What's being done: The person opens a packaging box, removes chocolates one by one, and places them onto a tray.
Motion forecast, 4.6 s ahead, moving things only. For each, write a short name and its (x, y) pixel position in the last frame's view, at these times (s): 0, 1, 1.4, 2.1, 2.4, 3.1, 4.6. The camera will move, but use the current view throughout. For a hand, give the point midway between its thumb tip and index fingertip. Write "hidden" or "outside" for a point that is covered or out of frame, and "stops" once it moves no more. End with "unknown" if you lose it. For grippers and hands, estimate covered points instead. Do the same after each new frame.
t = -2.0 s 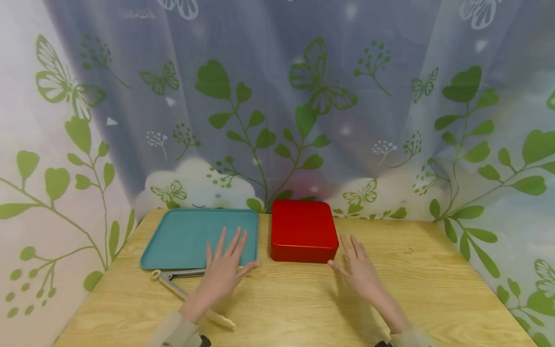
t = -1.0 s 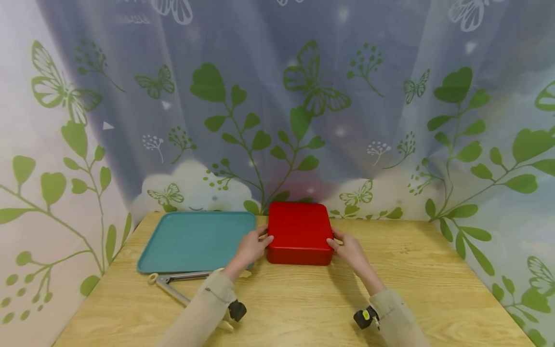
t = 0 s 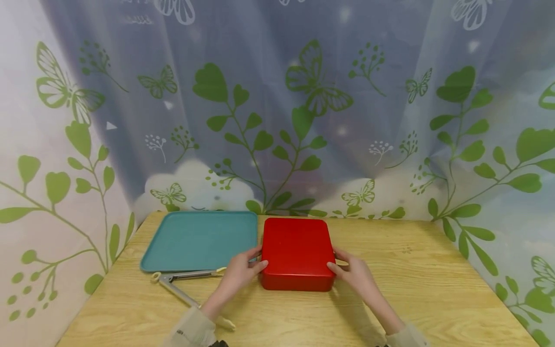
red square tin box: (297, 280) (293, 291) stops
red square lid: (297, 247) (297, 264) (297, 264) (298, 261) (298, 258) (297, 248) (303, 253)
left hand: (266, 251) (261, 258) (261, 256) (262, 253) (261, 249) (259, 236) (266, 246)
right hand: (327, 252) (335, 252) (330, 252) (330, 251) (330, 247) (332, 236) (336, 244)

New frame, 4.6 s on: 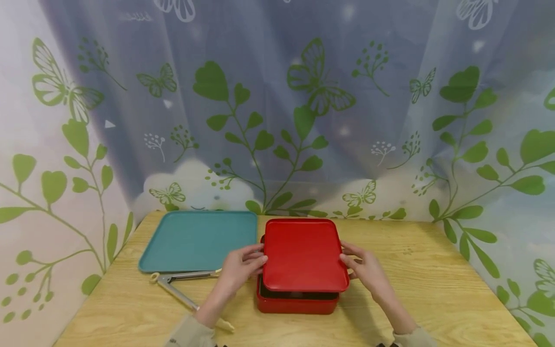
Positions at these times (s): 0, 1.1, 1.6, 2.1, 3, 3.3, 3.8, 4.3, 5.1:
red square lid: (304, 254) (382, 265) (383, 278) stops
metal tongs with cream tips: (182, 286) (182, 286) (182, 286) (182, 286) (182, 286) (182, 286) (182, 286) (188, 292) (191, 294)
left hand: (267, 247) (348, 269) unknown
right hand: (337, 245) (410, 258) (409, 269) unknown

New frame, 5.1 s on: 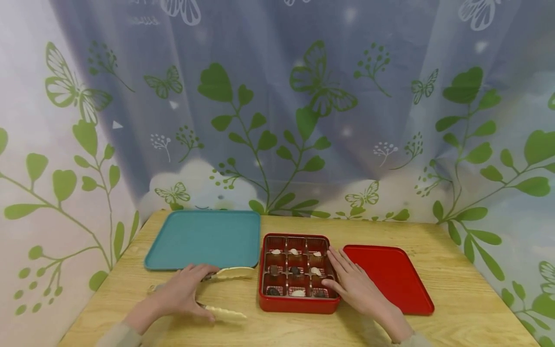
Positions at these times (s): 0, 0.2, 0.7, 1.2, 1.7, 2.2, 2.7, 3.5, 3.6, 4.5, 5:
metal tongs with cream tips: (196, 290) (198, 275) (202, 262) (215, 243) (231, 223) (252, 215) (262, 217) (247, 221) (244, 222) (162, 218) (153, 214)
white chocolate: (276, 252) (276, 252) (276, 252) (276, 252) (276, 252) (276, 252) (277, 251) (283, 242) (282, 241) (212, 224) (195, 220)
left hand: (222, 285) (224, 270) (233, 257) (245, 242) (258, 226) (268, 228) (268, 233) (267, 227) (266, 226) (195, 217) (183, 214)

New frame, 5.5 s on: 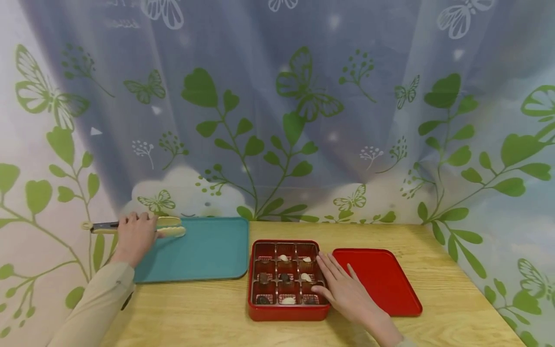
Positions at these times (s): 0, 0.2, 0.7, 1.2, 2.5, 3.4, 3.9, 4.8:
metal tongs with cream tips: (134, 227) (133, 227) (158, 236) (200, 236) (280, 224) (259, 227) (243, 230) (160, 222)
white chocolate: (283, 257) (283, 257) (283, 257) (283, 257) (285, 259) (288, 254) (285, 247) (207, 227)
left hand: (167, 223) (167, 221) (192, 229) (232, 234) (281, 231) (276, 235) (266, 231) (192, 219)

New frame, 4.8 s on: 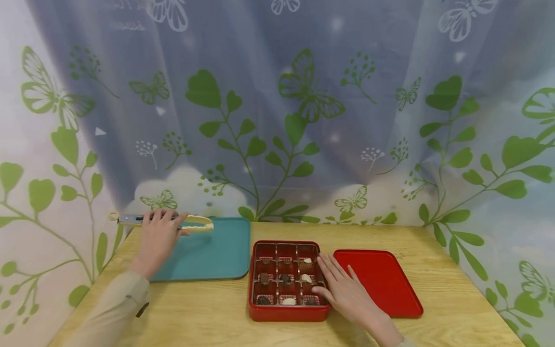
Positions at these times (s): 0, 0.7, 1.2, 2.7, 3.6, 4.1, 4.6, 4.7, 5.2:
metal tongs with cream tips: (162, 222) (166, 221) (173, 227) (274, 227) (300, 225) (294, 221) (304, 226) (304, 226) (285, 222)
left hand: (194, 219) (198, 221) (203, 223) (292, 232) (304, 235) (301, 231) (307, 235) (307, 236) (298, 231)

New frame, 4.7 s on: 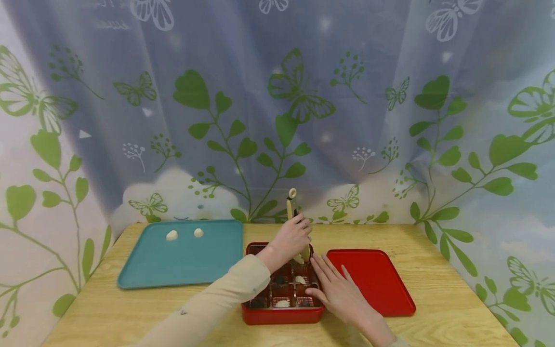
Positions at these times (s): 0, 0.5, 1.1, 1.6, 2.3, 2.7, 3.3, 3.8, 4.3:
metal tongs with cream tips: (297, 227) (277, 223) (239, 227) (193, 223) (184, 219) (183, 220) (183, 241) (209, 236) (246, 234)
white chocolate: (302, 261) (304, 253) (287, 242) (241, 230) (222, 229) (221, 231) (221, 231) hidden hidden
left hand: (300, 237) (291, 232) (263, 227) (220, 221) (212, 218) (208, 218) (217, 238) (238, 244) (257, 244)

